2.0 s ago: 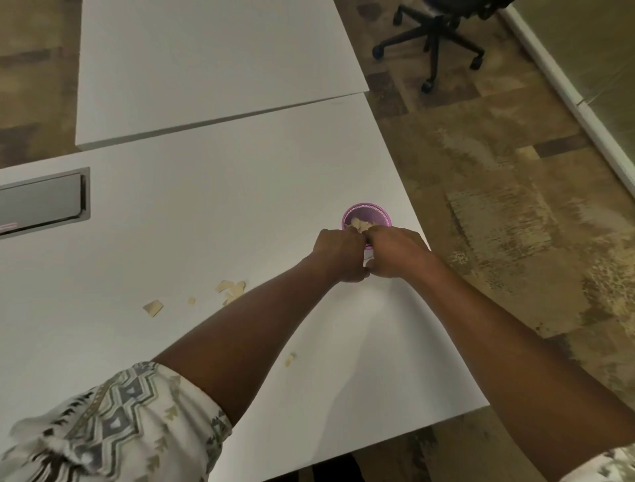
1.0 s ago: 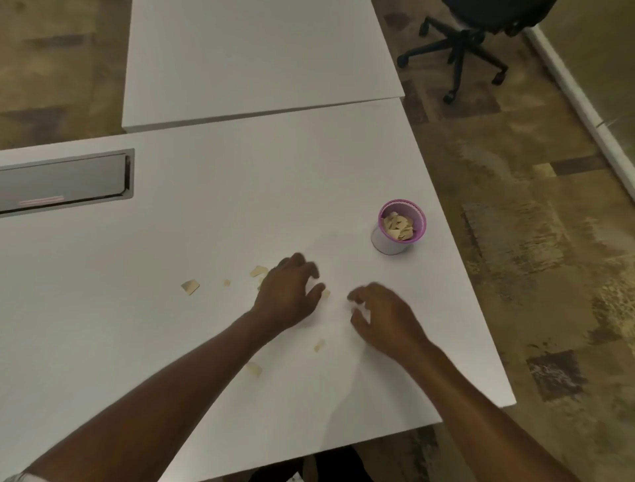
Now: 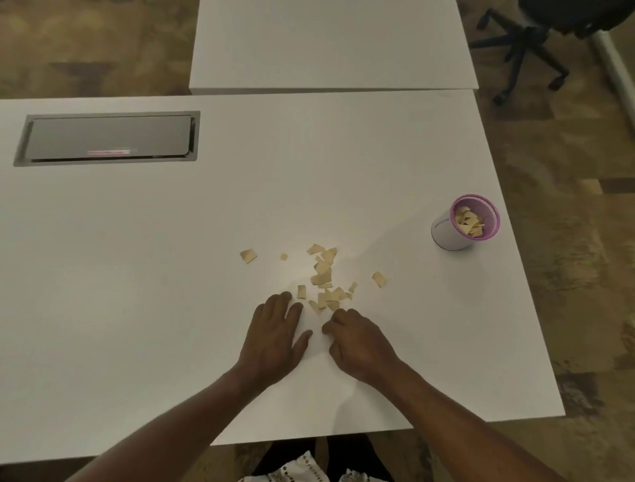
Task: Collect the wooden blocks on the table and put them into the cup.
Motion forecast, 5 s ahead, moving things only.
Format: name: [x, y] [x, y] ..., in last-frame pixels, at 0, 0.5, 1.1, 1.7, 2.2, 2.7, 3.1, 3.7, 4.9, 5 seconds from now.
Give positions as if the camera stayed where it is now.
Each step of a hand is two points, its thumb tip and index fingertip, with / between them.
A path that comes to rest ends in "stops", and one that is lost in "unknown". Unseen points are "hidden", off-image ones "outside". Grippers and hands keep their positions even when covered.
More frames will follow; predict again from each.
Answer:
bunch of flat wooden pieces: [323, 266] [323, 266] [317, 280] [325, 281] [341, 279] [404, 248] [484, 212] [478, 215] [469, 223] [469, 223]
bunch of flat wooden pieces: [301, 293] [284, 289] [278, 287] [297, 283] [301, 286] [360, 258] [483, 211] [493, 216] hidden hidden
left hand: [308, 331]/[294, 306] [325, 325]/[302, 280] [293, 293]/[281, 255] [284, 313]/[298, 291] [291, 292]/[292, 292] [345, 254]/[351, 253] [460, 210]/[465, 201] [470, 237]/[467, 226] [403, 278]/[400, 249] [373, 292]/[367, 261]
right hand: [338, 337]/[325, 323] [356, 295]/[377, 260] [319, 289]/[307, 248] [336, 290]/[324, 280] [343, 279]/[338, 283] [401, 252]/[398, 242] [485, 214]/[485, 202] [481, 246]/[480, 211] [430, 270]/[428, 243] [411, 289]/[408, 264]

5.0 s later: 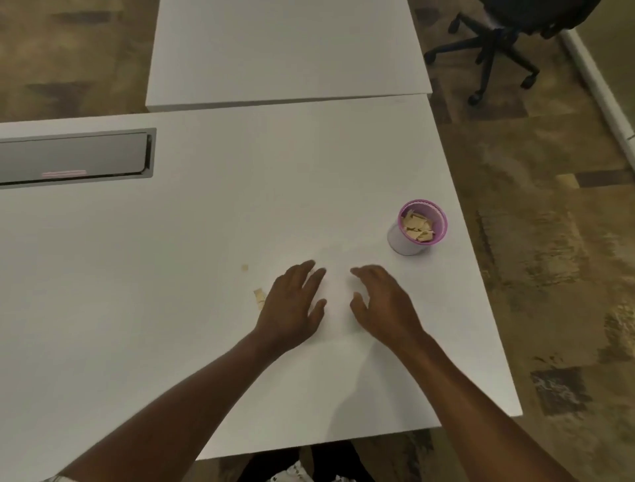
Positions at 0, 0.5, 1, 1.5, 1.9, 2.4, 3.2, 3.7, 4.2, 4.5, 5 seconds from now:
small bunch of wooden pieces: hidden [300, 299] [291, 299] [291, 298] [283, 300] [288, 303] [315, 288] [381, 246] [433, 214] [426, 226] hidden
small bunch of wooden pieces: [260, 296] [260, 296] [264, 305] [269, 305] [264, 305] [273, 304] [269, 298] [328, 260] [419, 211] [420, 224] hidden
left hand: [322, 301]/[317, 270] [260, 317]/[232, 281] [273, 311]/[267, 272] [259, 331]/[272, 300] [261, 313]/[262, 285] [266, 320]/[272, 312] [257, 296]/[266, 297] [318, 258]/[325, 256] [404, 208]/[416, 208] [405, 205]/[420, 200] [334, 232]/[347, 228]
right hand: [358, 296]/[355, 270] [314, 335]/[304, 324] [303, 309]/[280, 271] [297, 309]/[286, 288] [291, 318]/[272, 293] [289, 311]/[286, 305] [311, 288]/[313, 293] [375, 245]/[377, 246] [437, 214]/[430, 211] [448, 218]/[433, 207] [410, 256]/[405, 246]

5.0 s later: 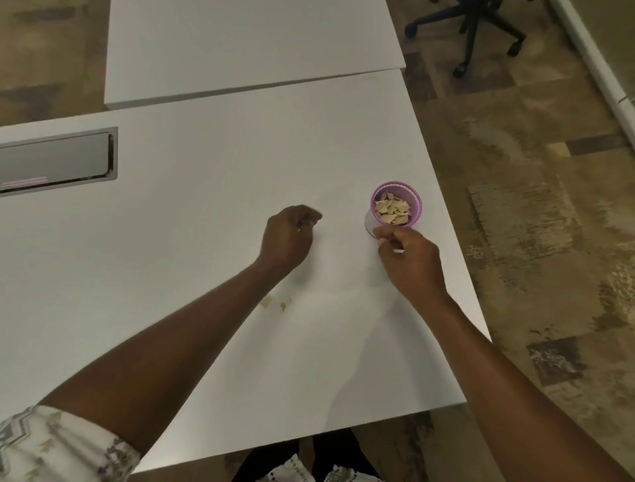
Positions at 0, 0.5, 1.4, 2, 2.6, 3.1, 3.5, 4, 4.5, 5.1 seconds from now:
square wooden piece: [266, 301] [266, 301] [259, 302] [256, 302] [255, 291] [350, 219] [388, 202] hidden hidden hidden
narrow wooden piece: [287, 302] [287, 302] [271, 300] [269, 298] [299, 278] [382, 216] [405, 206] hidden hidden hidden
small wooden shard: [283, 307] [283, 307] [283, 307] [283, 307] [283, 307] [283, 307] [283, 307] [283, 307] [283, 307] [277, 294]
left hand: [304, 222]/[318, 217] [245, 304]/[250, 289] [242, 307]/[241, 312] [239, 306]/[239, 311] [245, 296]/[246, 297] [341, 221]/[339, 222] [375, 201]/[385, 200] [303, 246]/[310, 224] [228, 300]/[214, 271] [228, 302]/[212, 272]
right hand: [384, 242]/[378, 231] [328, 309]/[332, 289] [275, 300]/[273, 296] [283, 300]/[279, 299] [299, 284]/[301, 285] [382, 217]/[384, 221] [413, 207]/[406, 205] [368, 242]/[367, 234] [293, 304]/[293, 289] [277, 295]/[274, 298]

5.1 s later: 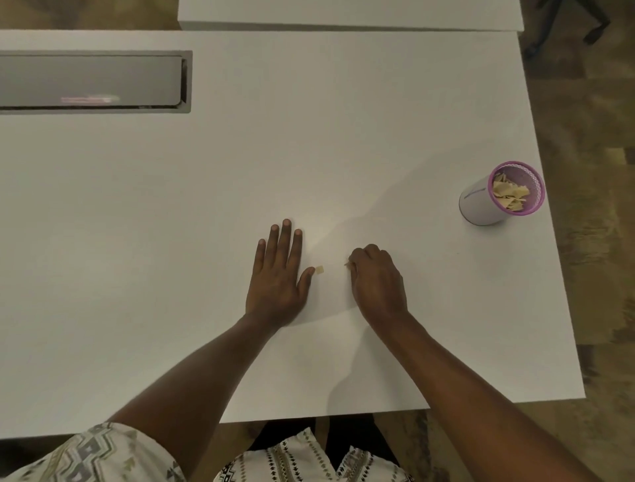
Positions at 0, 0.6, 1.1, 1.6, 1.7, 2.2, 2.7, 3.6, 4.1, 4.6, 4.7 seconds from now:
small wooden shard: [348, 264] [347, 266] [414, 231] [511, 190] [508, 190] hidden hidden hidden hidden hidden hidden
tiny square wooden piece: [319, 269] [319, 269] [319, 269] [319, 269] [319, 269] [319, 269] [323, 270] [325, 269] [340, 258] [423, 188] [465, 180]
tiny wooden crumb: hidden hidden [354, 267] [354, 267] [354, 267] [354, 267] [354, 263] [356, 271] [403, 254] [510, 202] [517, 193]
left hand: [307, 267]/[293, 232] [307, 267]/[293, 232] [306, 267]/[293, 233] [305, 268]/[293, 233] [305, 268]/[293, 233] [310, 270]/[305, 248] [316, 274]/[318, 272] [316, 271]/[316, 271] [335, 256]/[338, 259] [418, 188]/[419, 190] [460, 180]/[460, 183]
right hand: [362, 267]/[359, 270] [362, 264]/[359, 262] [413, 232]/[413, 235] [527, 189]/[523, 190] [523, 191]/[522, 191] [379, 266]/[377, 261] [371, 270]/[364, 271] [366, 261]/[369, 263] [409, 256]/[400, 256] [516, 197]/[512, 207] [522, 190]/[525, 200]

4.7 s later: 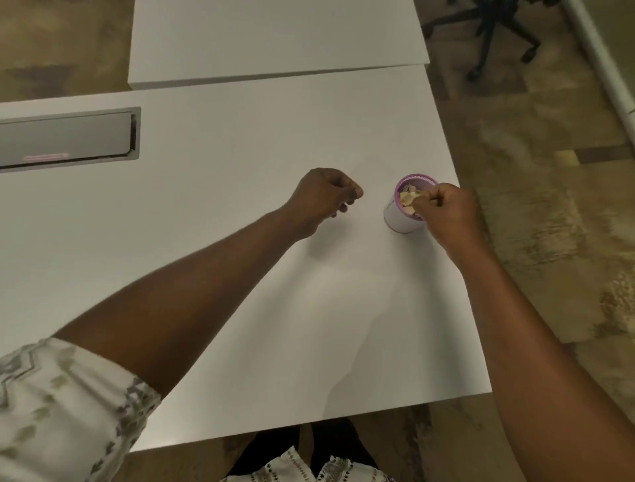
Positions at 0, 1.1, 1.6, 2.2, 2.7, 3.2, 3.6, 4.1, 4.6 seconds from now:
left hand: [357, 194]/[356, 197] [275, 232]/[275, 228] [234, 293]/[223, 264] [235, 294]/[221, 265] [236, 294]/[222, 265] [235, 294]/[221, 265] [234, 295]/[221, 266] [309, 266]/[296, 234] [315, 266]/[301, 232]
right hand: [416, 198]/[420, 206] [381, 223]/[373, 218] [286, 297]/[282, 286] [268, 284]/[270, 288] [278, 284]/[274, 290] [267, 271]/[265, 278] [271, 266]/[273, 268] [361, 214]/[364, 214] [434, 189]/[431, 193]

